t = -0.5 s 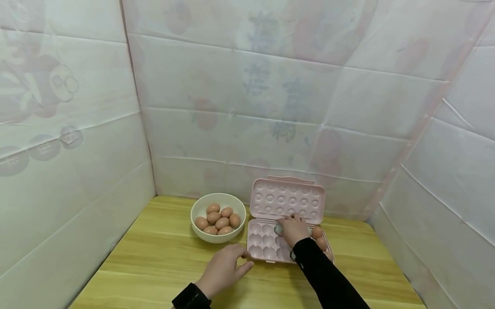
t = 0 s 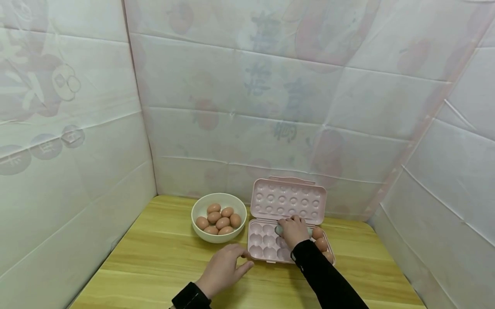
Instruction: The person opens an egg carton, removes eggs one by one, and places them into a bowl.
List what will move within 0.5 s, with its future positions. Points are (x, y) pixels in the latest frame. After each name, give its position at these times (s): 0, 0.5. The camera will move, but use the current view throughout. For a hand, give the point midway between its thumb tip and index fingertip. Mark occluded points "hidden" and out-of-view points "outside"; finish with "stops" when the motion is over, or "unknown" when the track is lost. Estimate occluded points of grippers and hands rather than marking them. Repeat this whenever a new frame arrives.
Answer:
left hand: (248, 266) (246, 251)
right hand: (277, 231) (281, 222)

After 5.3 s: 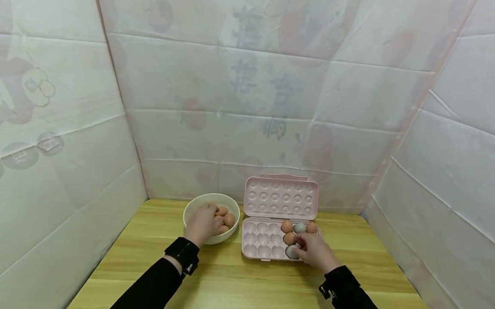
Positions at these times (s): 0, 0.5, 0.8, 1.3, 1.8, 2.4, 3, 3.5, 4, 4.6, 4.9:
pale green egg: (292, 251) (292, 251) (291, 251) (287, 245) (272, 233) (263, 237) (249, 229) (207, 205) hidden hidden hidden
left hand: (216, 219) (234, 241) (238, 247) (242, 246) (258, 241) (262, 242) (246, 233) (203, 208) (192, 211) (190, 209) (188, 209)
right hand: (291, 251) (290, 255) (288, 255) (284, 244) (275, 232) (269, 238) (269, 238) (282, 239) (288, 239) (291, 239) (292, 239)

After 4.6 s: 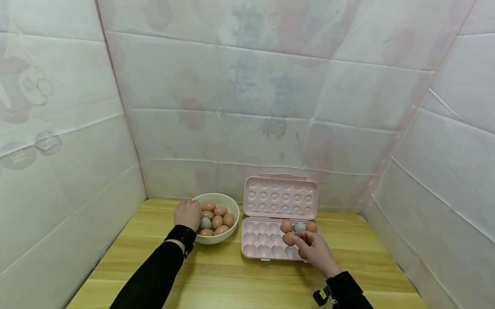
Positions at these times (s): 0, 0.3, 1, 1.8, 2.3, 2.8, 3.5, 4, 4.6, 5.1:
brown egg: (288, 239) (288, 239) (288, 239) (288, 238) (289, 238) (289, 236) (284, 232) (271, 232) (257, 244) (255, 248)
left hand: (189, 209) (188, 209) (206, 210) (237, 256) (238, 258) (238, 257) (238, 256) (241, 243) (250, 245) (255, 251)
right hand: (291, 239) (292, 239) (295, 236) (287, 238) (287, 240) (287, 238) (282, 233) (276, 238) (263, 250) (259, 252)

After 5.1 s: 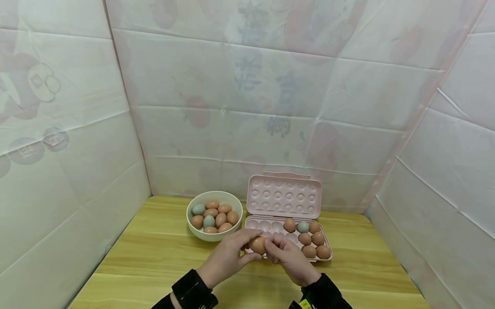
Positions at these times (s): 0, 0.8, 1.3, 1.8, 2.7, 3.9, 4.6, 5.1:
brown egg: (259, 245) (224, 221) (206, 215) (207, 217) (204, 222) (202, 225) stops
left hand: (259, 249) (224, 223) (201, 218) (200, 222) (194, 228) (238, 248) (242, 253) (243, 240)
right hand: (262, 249) (267, 249) (281, 244) (290, 242) (301, 226) (286, 227) (287, 225) (286, 220)

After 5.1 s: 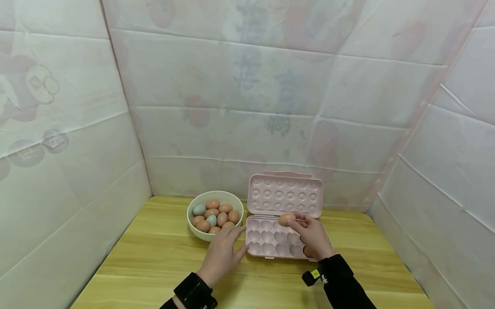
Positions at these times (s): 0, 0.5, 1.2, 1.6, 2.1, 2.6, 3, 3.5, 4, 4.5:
brown egg: (287, 220) (271, 228) (261, 238) (240, 222) (215, 217) (219, 219) stops
left hand: (243, 240) (253, 231) (260, 243) (239, 226) (214, 218) (215, 222) (214, 224) (230, 233) (245, 259) (246, 263)
right hand: (287, 220) (276, 233) (263, 240) (266, 239) (292, 235) (312, 236) (313, 237) (310, 244) (307, 249) (306, 251)

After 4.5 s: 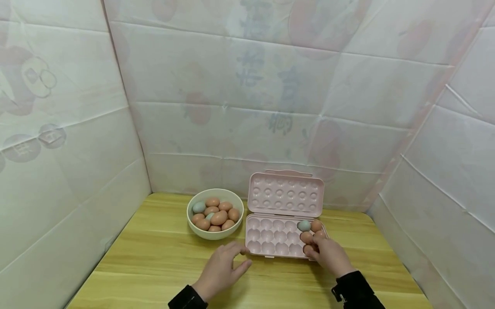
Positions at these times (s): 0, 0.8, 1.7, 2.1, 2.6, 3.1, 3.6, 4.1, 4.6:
brown egg: (309, 250) (305, 237) (278, 240) (275, 246) (273, 247) (270, 244) (235, 219) (217, 219) (218, 224)
left hand: (246, 262) (246, 256) (270, 250) (272, 253) (270, 253) (266, 248) (232, 222) (216, 221) (216, 225)
right hand: (306, 250) (307, 236) (285, 242) (279, 245) (277, 247) (276, 247) (278, 248) (281, 253) (284, 258)

